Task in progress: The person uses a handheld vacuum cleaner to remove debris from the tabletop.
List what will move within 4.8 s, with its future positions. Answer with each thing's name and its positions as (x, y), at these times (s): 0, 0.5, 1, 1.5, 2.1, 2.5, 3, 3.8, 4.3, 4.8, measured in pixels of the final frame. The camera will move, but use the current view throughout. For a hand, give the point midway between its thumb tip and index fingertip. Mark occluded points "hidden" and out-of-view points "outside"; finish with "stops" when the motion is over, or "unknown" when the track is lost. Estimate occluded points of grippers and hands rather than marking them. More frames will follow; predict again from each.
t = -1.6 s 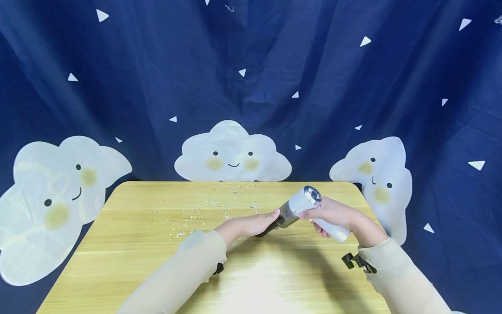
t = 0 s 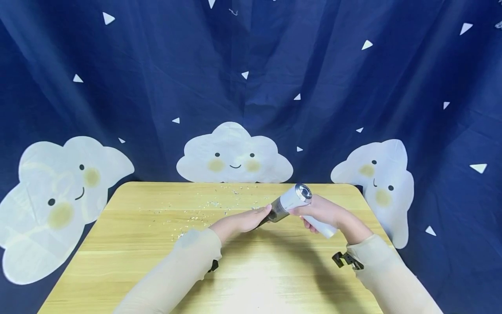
white handheld vacuum cleaner: (293, 201) (291, 199) (292, 199) (293, 197) (290, 193) (288, 191) (286, 190) (283, 189) stops
left hand: (271, 211) (270, 204) (272, 204) (272, 200) (271, 196) (271, 196) (269, 194) (265, 192) stops
right hand: (291, 214) (290, 212) (291, 212) (290, 209) (287, 205) (285, 203) stops

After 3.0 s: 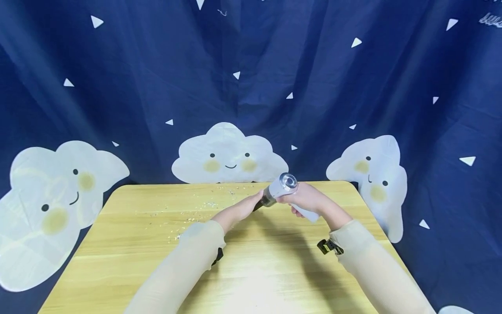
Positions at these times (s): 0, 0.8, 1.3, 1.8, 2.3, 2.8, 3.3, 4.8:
white handheld vacuum cleaner: (281, 188) (278, 187) (276, 187) (277, 185) (279, 184) (273, 184) stops
left hand: (264, 193) (260, 191) (259, 190) (261, 189) (264, 188) (261, 185) (258, 183) (262, 180)

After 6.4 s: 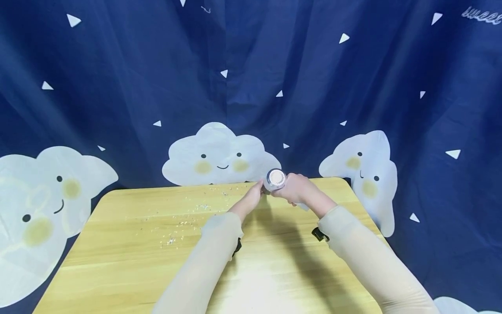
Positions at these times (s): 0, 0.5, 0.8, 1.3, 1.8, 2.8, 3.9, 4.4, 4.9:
white handheld vacuum cleaner: (275, 181) (278, 182) (283, 184) (285, 189) (285, 196) (278, 196) (275, 193) (271, 193) (268, 193)
left hand: (265, 181) (265, 181) (265, 181) (266, 185) (265, 185) (260, 181) (254, 181) (250, 181) (246, 181)
right hand: (277, 197) (279, 197) (279, 198) (280, 203) (277, 207) (268, 204) (264, 202) (261, 202) (257, 201)

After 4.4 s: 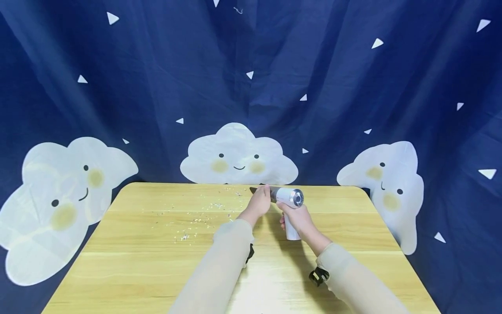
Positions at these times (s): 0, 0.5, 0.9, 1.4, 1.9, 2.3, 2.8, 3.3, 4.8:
white handheld vacuum cleaner: (288, 198) (285, 197) (280, 197) (276, 196) (273, 195) (269, 193) (266, 193) (264, 192) (262, 184)
left hand: (267, 184) (263, 183) (259, 183) (256, 182) (251, 181) unknown
right hand: (277, 206) (274, 205) (270, 204) (266, 204) (261, 203) (258, 202) (256, 202) (252, 201) (255, 195)

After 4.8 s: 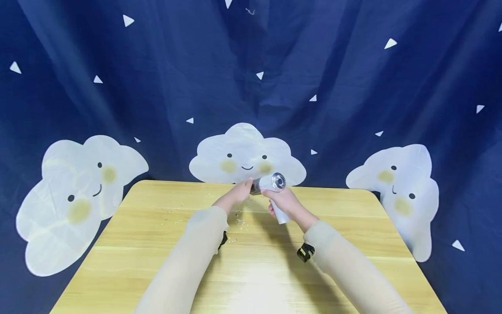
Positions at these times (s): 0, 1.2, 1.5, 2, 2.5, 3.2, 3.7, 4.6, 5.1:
white handheld vacuum cleaner: (270, 185) (276, 181) (279, 180) (284, 181) (288, 181) (295, 183) (298, 185) (289, 187) (286, 187)
left hand: (251, 178) (259, 179) (262, 179) (267, 181) (272, 181) (277, 186) (279, 188) (272, 189) (268, 189)
right hand: (263, 195) (271, 194) (274, 193) (280, 194) (285, 194) (292, 197) (296, 200) (286, 201) (281, 201)

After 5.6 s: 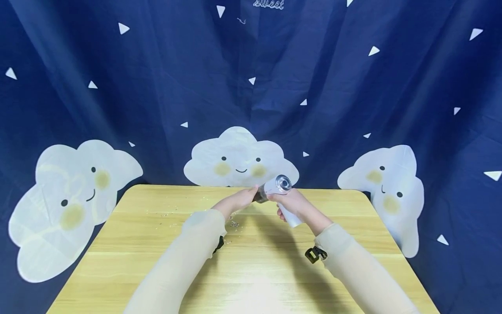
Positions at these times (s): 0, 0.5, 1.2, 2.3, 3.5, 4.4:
white handheld vacuum cleaner: (275, 188) (271, 190) (266, 190) (261, 190) (264, 191) (269, 190)
left hand: (259, 188) (255, 187) (249, 186) (242, 186) (243, 194) (249, 194)
right hand: (269, 200) (264, 200) (260, 202) (253, 202) (257, 202) (264, 201)

